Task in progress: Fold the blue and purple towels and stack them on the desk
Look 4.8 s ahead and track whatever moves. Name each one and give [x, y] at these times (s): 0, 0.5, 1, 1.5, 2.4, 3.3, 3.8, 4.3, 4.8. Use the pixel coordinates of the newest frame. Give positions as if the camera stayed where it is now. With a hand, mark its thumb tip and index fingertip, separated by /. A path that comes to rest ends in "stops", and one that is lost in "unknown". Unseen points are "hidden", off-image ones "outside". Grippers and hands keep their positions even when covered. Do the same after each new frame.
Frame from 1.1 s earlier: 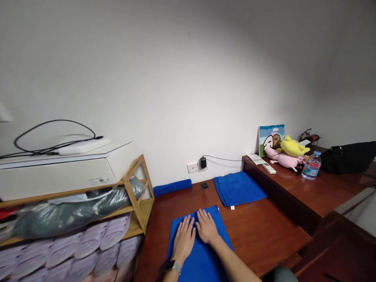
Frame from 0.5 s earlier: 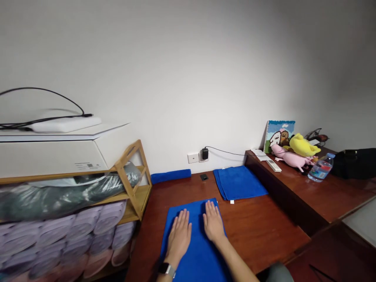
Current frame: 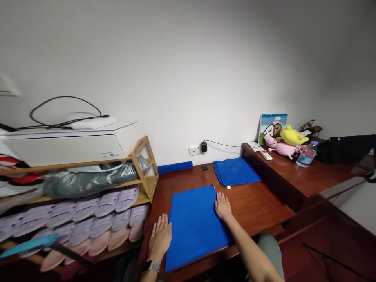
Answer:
left hand: [169, 225]/[166, 216] [187, 238]/[186, 224] [196, 220]/[193, 209] [180, 217]/[178, 205] [188, 214]/[190, 205] [176, 220]/[175, 209] [176, 219]/[174, 210] [180, 214]/[178, 204] [185, 201]/[182, 194]
right hand: [215, 201]/[217, 193] [210, 224]/[210, 213] [200, 218]/[200, 206] [208, 204]/[209, 195] [191, 209]/[192, 199] [199, 206]/[200, 198] [193, 225]/[194, 212] [214, 207]/[214, 197] [199, 193]/[199, 187]

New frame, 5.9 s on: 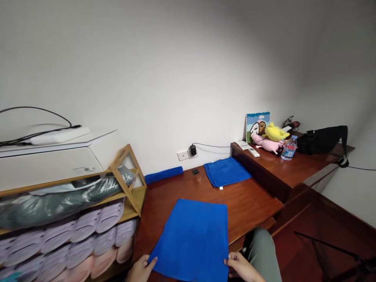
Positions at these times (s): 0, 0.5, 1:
blue towel: [194, 239] [200, 236] [211, 225]
left hand: [156, 257]/[149, 269] [177, 208]/[174, 209] [185, 200]/[180, 203]

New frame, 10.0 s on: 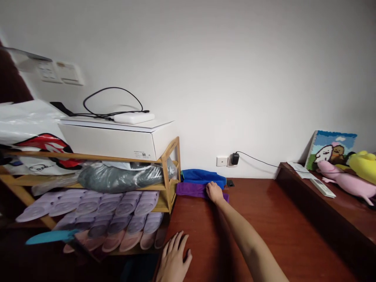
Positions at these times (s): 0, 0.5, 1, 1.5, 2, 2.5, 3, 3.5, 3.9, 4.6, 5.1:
purple towel: [200, 191] [242, 271] hidden hidden [250, 281] [243, 280] outside [244, 260] [248, 260] [248, 261] [257, 263]
right hand: [208, 186]/[207, 188] [224, 156]/[221, 155] unknown

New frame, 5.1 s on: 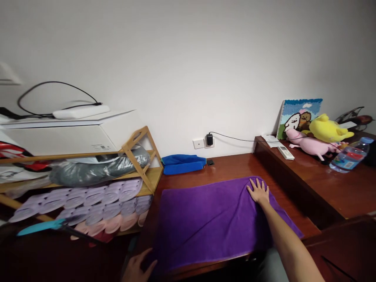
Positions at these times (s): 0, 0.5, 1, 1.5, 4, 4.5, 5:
purple towel: [219, 221] [216, 218] [213, 211] stops
left hand: [152, 254]/[151, 246] [175, 197]/[174, 190] [176, 194]/[174, 187] [177, 198]/[171, 188] [169, 198]/[171, 190] [167, 198]/[171, 192] [209, 190]/[209, 183]

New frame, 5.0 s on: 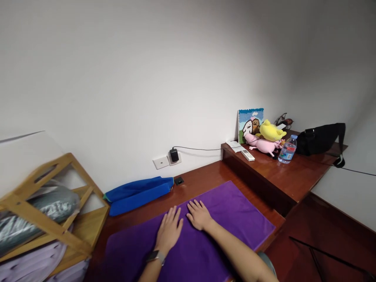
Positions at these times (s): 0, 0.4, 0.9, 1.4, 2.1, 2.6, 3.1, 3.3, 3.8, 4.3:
left hand: [181, 220]/[181, 209] [154, 231]/[148, 221] [181, 224]/[179, 213] [128, 250]/[132, 240] unknown
right hand: [187, 214]/[186, 205] [219, 194]/[219, 187] [192, 217]/[191, 206] [230, 189]/[230, 183] [234, 227]/[232, 214] [205, 243]/[204, 227] [221, 227]/[220, 214] [189, 241]/[187, 227] [239, 208]/[240, 199] [196, 210]/[195, 201]

